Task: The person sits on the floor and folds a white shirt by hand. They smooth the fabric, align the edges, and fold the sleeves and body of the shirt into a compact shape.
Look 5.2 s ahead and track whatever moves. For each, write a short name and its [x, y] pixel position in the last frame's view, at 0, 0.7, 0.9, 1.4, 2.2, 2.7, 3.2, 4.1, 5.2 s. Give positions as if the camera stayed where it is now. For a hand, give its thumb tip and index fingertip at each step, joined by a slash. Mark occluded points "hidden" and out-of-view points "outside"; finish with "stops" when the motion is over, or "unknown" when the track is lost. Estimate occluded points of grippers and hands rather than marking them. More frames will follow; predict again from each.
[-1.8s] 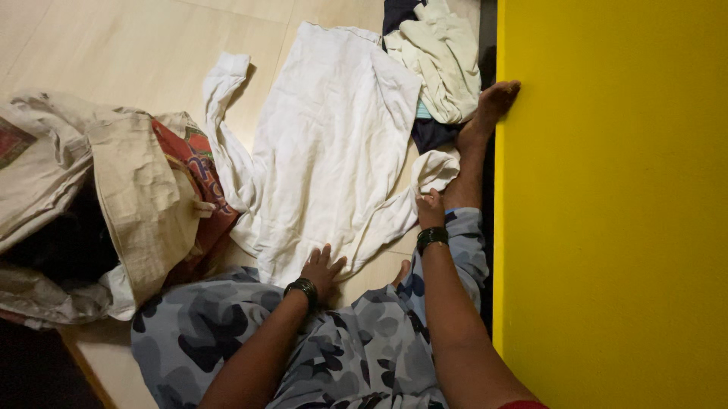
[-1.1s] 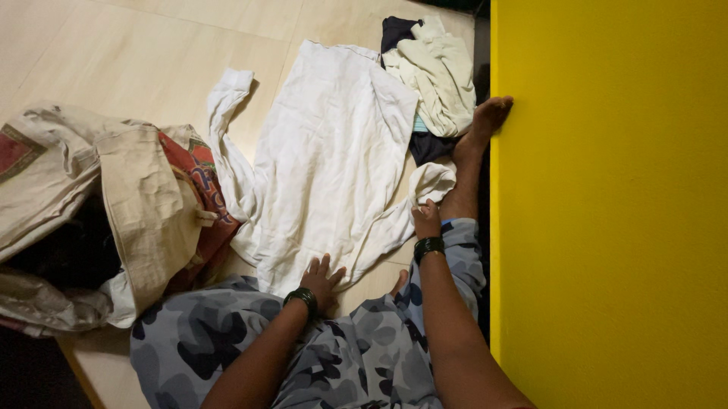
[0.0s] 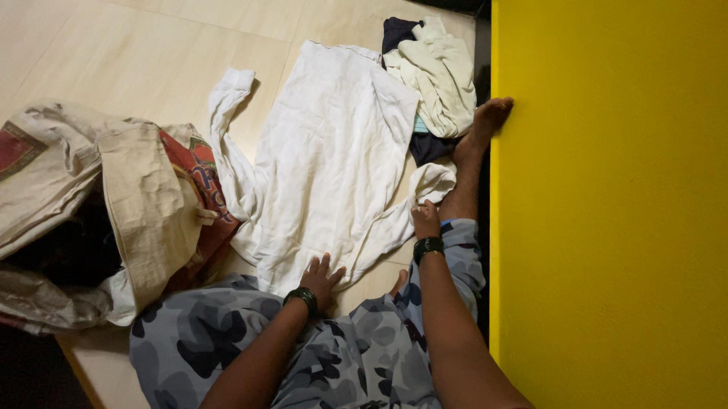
left hand: [334, 306]/[345, 267] [318, 275]/[328, 255] [318, 275]/[324, 269] [322, 282]/[326, 277] [295, 269]/[303, 259] [325, 295]/[313, 289] [326, 286]/[318, 272] [330, 289]/[325, 276] [334, 289]/[326, 276]
right hand: [411, 202]/[425, 193] [408, 204]/[420, 195] [403, 204]/[419, 194] [453, 206]/[460, 198] [467, 147]/[488, 111] [416, 208]/[416, 200] [397, 219]/[400, 210] stops

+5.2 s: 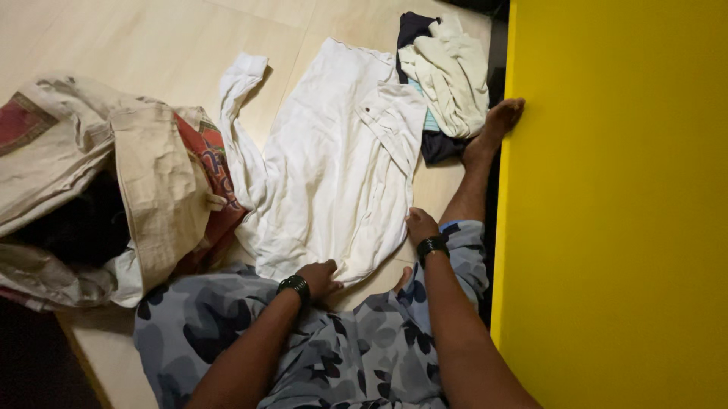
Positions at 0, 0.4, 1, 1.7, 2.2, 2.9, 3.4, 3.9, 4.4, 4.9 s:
white long-sleeved shirt: [333, 168] [333, 165] [331, 164] [332, 175] [333, 178] [336, 177] [336, 179] [350, 176] [349, 180] [346, 182]
left hand: [340, 285]/[332, 271] [334, 276]/[335, 267] [338, 290]/[333, 281] [345, 299]/[338, 292] [352, 297]/[346, 295] [329, 301]/[329, 287] [328, 305]/[324, 284] [343, 303]/[331, 297] [338, 274]/[332, 273] [288, 238]/[286, 238]
right hand: [406, 217]/[412, 208] [407, 218]/[412, 210] [408, 217]/[412, 210] [373, 169]/[374, 164] [420, 140]/[428, 132] [418, 157]/[422, 160] [402, 150]/[420, 143] [445, 145]/[458, 136] [369, 208]/[386, 184] [327, 271]/[318, 256]

